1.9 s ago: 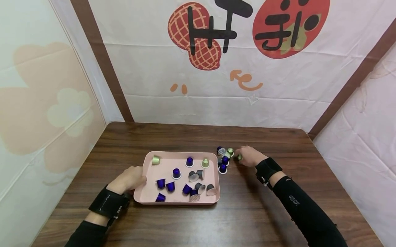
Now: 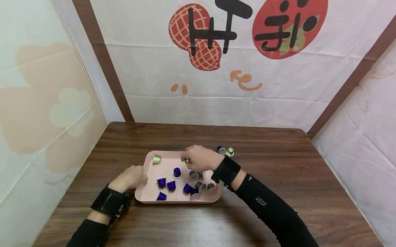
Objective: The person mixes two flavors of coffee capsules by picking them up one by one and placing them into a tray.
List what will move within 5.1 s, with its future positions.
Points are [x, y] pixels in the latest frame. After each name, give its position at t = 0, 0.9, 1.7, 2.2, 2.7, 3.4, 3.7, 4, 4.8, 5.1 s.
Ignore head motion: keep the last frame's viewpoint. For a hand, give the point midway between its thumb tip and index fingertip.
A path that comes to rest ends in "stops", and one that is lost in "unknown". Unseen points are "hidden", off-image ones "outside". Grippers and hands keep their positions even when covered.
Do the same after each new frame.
green coffee capsule: [187, 161] [169, 168] stops
dark blue coffee capsule with silver lid: [221, 150] [221, 150] [221, 150] [221, 150] [220, 151] [219, 148] [217, 147] [211, 148] [177, 159] [168, 166]
right hand: [176, 163] [158, 170] [196, 154] [214, 148] [210, 150] [208, 149] [206, 148] [199, 149] [167, 161] [158, 167]

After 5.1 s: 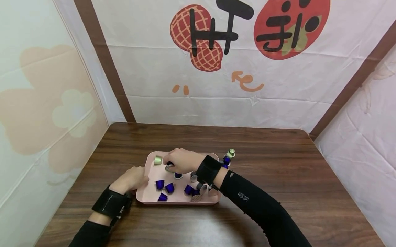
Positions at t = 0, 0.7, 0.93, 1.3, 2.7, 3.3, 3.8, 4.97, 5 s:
blue coffee capsule: [224, 169] [224, 169] [224, 169] [224, 169] [228, 175] [228, 166] [218, 166] [208, 178] [208, 178]
right hand: [159, 168] [168, 160] [188, 154] [208, 158] [219, 177] [217, 168] [206, 168] [217, 159] [218, 160]

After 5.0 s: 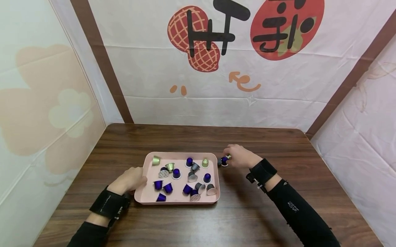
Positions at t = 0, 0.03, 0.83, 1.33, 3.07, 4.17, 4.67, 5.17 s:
blue coffee capsule: [224, 161] [224, 161] [226, 164] [228, 168] [187, 174] [179, 182] stops
right hand: [216, 159] [216, 159] [216, 163] [218, 169] [178, 175] [200, 159] [221, 150] [222, 154]

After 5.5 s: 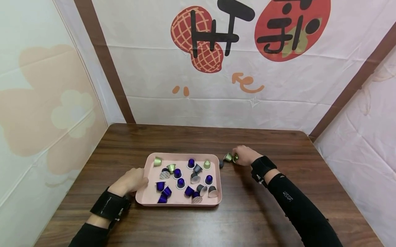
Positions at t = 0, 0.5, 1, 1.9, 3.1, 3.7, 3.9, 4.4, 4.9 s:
green coffee capsule: [235, 158] [238, 155] [225, 154] [190, 164] [187, 170] stops
right hand: [225, 159] [228, 157] [214, 156] [181, 165] [209, 154] [219, 160] [220, 162] stops

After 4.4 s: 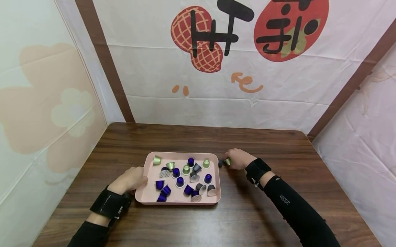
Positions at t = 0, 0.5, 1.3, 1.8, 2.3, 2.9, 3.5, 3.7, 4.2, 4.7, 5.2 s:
green coffee capsule: [228, 162] [230, 160] [215, 158] [196, 159] [184, 156] [179, 157] [180, 163] stops
right hand: [219, 163] [221, 162] [205, 160] [185, 163] [174, 159] [170, 158] [199, 146] [210, 148] [212, 161] [210, 162] [216, 161]

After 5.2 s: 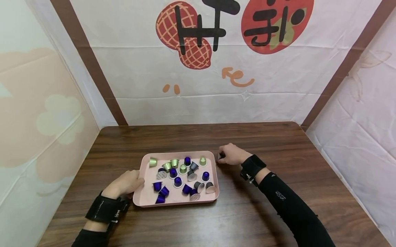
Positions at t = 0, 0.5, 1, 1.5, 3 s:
dark gray coffee capsule: [222, 156] [224, 151] [204, 157] [177, 169] [167, 179]
right hand: [211, 159] [214, 154] [194, 159] [169, 171] unknown

